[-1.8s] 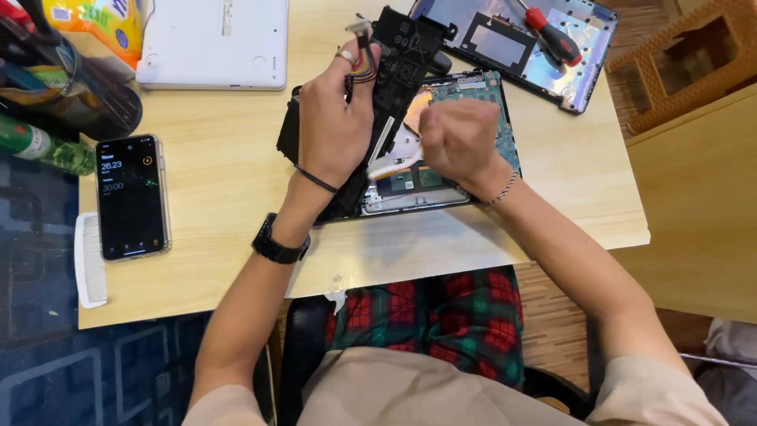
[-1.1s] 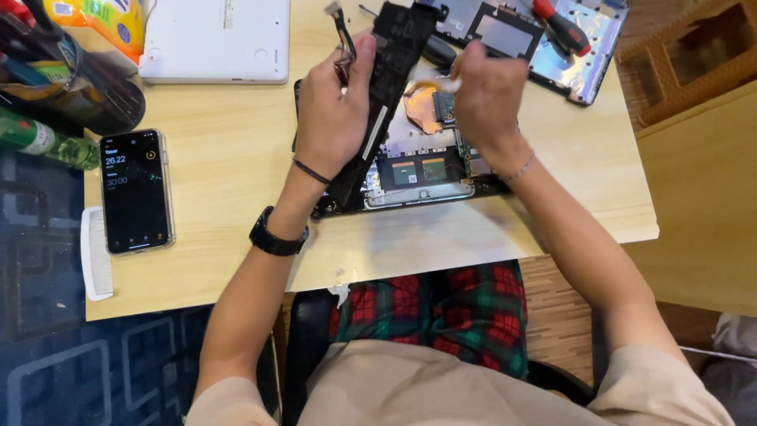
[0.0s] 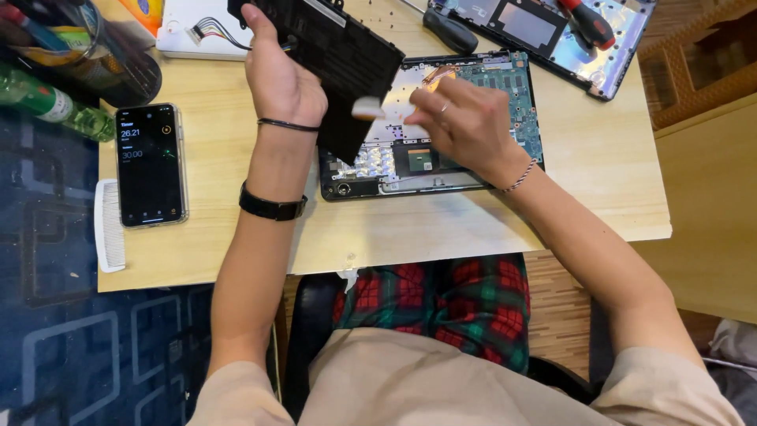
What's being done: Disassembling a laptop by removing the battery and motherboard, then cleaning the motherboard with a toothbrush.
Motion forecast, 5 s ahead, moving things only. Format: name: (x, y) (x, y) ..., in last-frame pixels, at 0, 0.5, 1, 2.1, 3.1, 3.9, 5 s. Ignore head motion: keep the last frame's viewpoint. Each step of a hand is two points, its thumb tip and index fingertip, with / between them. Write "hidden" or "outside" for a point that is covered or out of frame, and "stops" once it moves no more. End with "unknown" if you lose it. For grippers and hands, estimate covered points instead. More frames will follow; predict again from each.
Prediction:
black laptop battery: (331, 62) (326, 66) (323, 68) (393, 79) (402, 92) (395, 98) (355, 85)
orange and white toothbrush: (400, 115) (399, 136) (422, 134) (441, 116) (444, 128) (476, 95) (511, 64)
left hand: (241, 9)/outside (248, 17)/(283, 4) outside/(291, 18) (370, 18)/(343, 66) (400, 35)/(363, 74) (392, 29)/(383, 62) (426, 54)/(407, 48)
right hand: (408, 121)/(418, 108) (405, 132)/(414, 120) (429, 133)/(424, 116) (441, 130)/(433, 108) (445, 142)/(438, 112) (493, 100)/(483, 80) (464, 71)/(462, 69)

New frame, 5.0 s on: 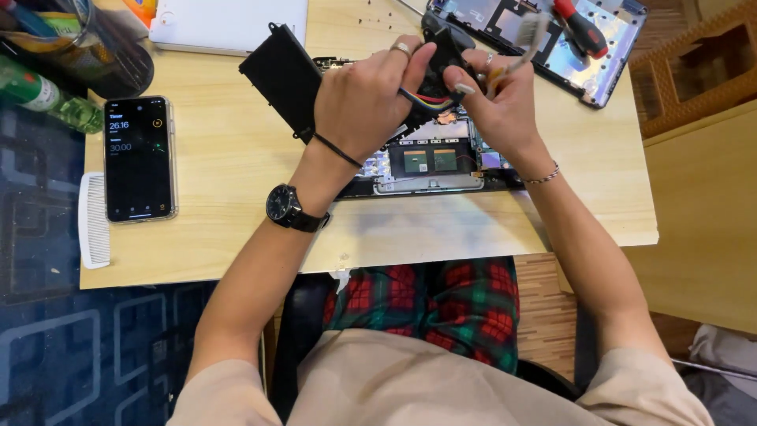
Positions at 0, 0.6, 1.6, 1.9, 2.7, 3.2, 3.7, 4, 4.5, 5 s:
black laptop battery: (355, 83) (447, 50) (385, 14) (409, 15) (397, 17) (392, 15) (403, 16) (451, 30) (459, 55) (461, 60)
orange and white toothbrush: (511, 66) (589, 21) (493, 10) (434, 79) (436, 87) (441, 86) (507, 19) (458, 72) (483, 43) (481, 51)
right hand: (465, 71)/(462, 70) (553, 1)/(557, 37) (488, 42)/(476, 42) (455, 74)/(447, 68) (437, 90)/(430, 79) (453, 84)/(444, 74) (495, 40)/(487, 36) (480, 63)/(475, 49) (496, 42)/(493, 42) (502, 43)/(499, 45)

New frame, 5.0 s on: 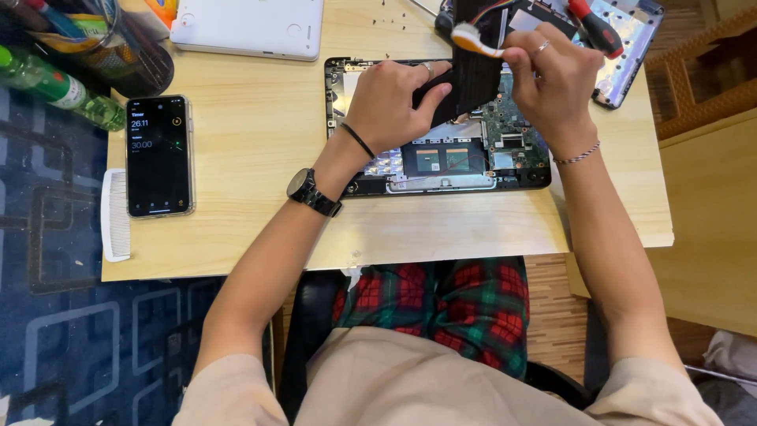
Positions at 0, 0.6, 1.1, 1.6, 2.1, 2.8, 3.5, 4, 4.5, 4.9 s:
black laptop battery: (475, 62) (469, 68) (474, 59) (476, 60) (479, 57) (438, 15) (437, 19) (435, 17) (410, 10) (403, 4)
orange and white toothbrush: (496, 53) (487, 61) (513, 40) (574, 10) (555, 34) (517, 13) (516, 10) (516, 22) (495, 26) (500, 25)
left hand: (446, 89)/(449, 69) (442, 86)/(440, 71) (443, 86)/(445, 71) (445, 90)/(447, 73) (445, 76)/(445, 57) (424, 49)/(418, 23) (413, 48)/(403, 12) (408, 46)/(399, 11) (397, 39)/(385, 7) (393, 35)/(380, 1)
right hand: (517, 45)/(514, 47) (501, 62)/(499, 60) (532, 39)/(522, 42) (581, 12)/(556, 24) (499, 44)/(516, 68) (504, 44)/(507, 36) (509, 35)/(498, 44) (508, 40)/(500, 49) (493, 47)/(486, 66) (498, 43)/(496, 69)

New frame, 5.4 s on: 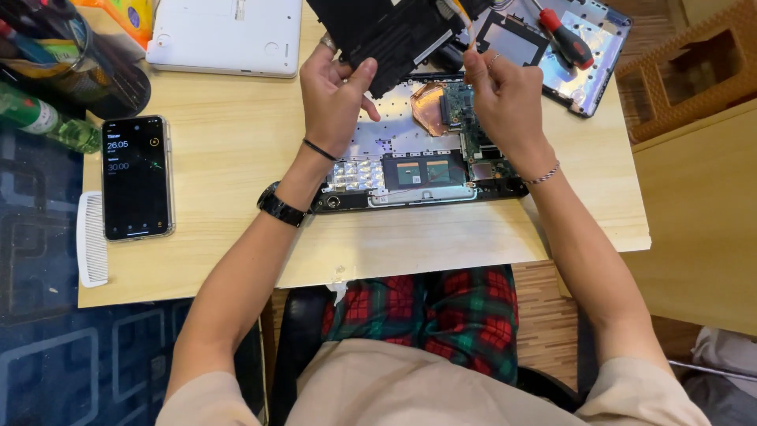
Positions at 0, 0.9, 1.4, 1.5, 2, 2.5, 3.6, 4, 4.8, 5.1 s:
black laptop battery: (396, 30) (413, 46) (414, 41) (417, 49) (416, 42) (406, 29) (364, 44) (352, 78) (353, 82) (355, 84)
orange and white toothbrush: (471, 35) (468, 33) (474, 30) (482, 23) (473, 28) (467, 28) outside (461, 65) (494, 43) (474, 62)
left hand: (377, 60)/(369, 35) (385, 70)/(373, 35) (382, 69)/(370, 38) (387, 73)/(377, 41) (386, 71)/(375, 38) (381, 65)/(367, 31) (316, 16)/(316, 8) (323, 26)/(329, 24) (325, 28)/(330, 30) (328, 26)/(335, 33)
right hand: (470, 56)/(474, 93) (464, 55)/(469, 97) (466, 55)/(467, 94) (474, 50)/(471, 89) (468, 53)/(470, 95) (465, 58)/(474, 104) (567, 15)/(562, 39) (468, 79)/(467, 68) (485, 62)/(483, 49) (480, 66)/(477, 51)

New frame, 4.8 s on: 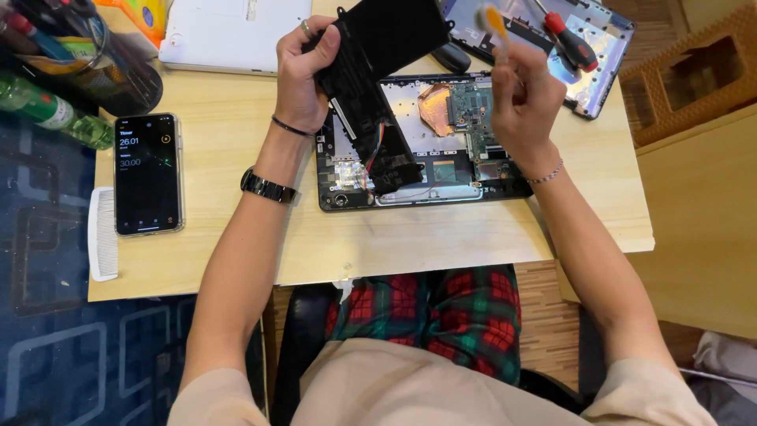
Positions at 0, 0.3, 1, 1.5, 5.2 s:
black laptop battery: (364, 83) (367, 85) (352, 62) (334, 31) hidden
orange and white toothbrush: (503, 47) (483, 65) (512, 32) (525, 37) (504, 79)
left hand: (339, 31)/(344, 33) (342, 29)/(348, 36) (298, 13)/(301, 16) (289, 22)/(292, 15) (374, 56)/(364, 75)
right hand: (494, 65)/(492, 53) (489, 69)/(486, 54) (513, 45)/(508, 41) (505, 35)/(495, 42) (463, 128)/(490, 56)

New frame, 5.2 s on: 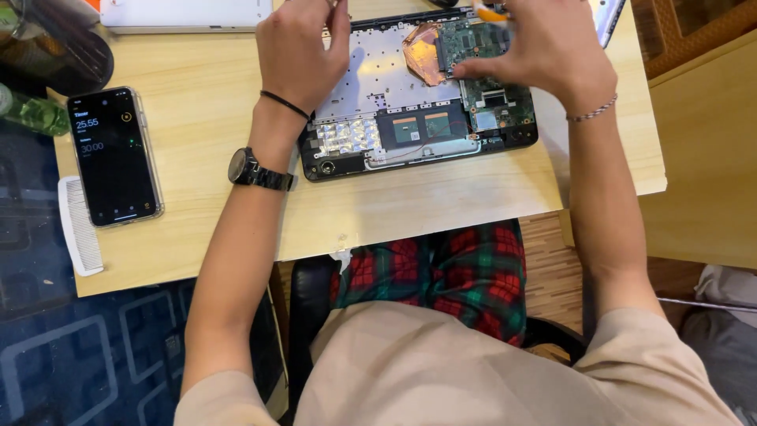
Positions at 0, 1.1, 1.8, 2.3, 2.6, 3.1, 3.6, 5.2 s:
orange and white toothbrush: (491, 14) (448, 49) (420, 37) (481, 10) (489, 12) (505, 15) (441, 36) (440, 33)
green motherboard: (479, 53) (480, 56) (480, 50) (490, 42) (505, 30) (490, 52) (432, 39) (372, 47)
left hand: (337, 0)/(329, 25) (356, 17)/(363, 15) (357, 24)/(365, 15) (350, 14)/(350, 24) (401, 45)/(406, 47) (467, 91)/(461, 52) (447, 70)/(449, 60) outside/(356, 9)
right hand: (449, 78)/outside (452, 77)/(455, 31) (435, 59)/(460, 61) (471, 32)/(500, 37) (502, 3)/(548, 5) (478, 20)/(501, 30) (436, 55)/(440, 43) (450, 31)/(459, 24)

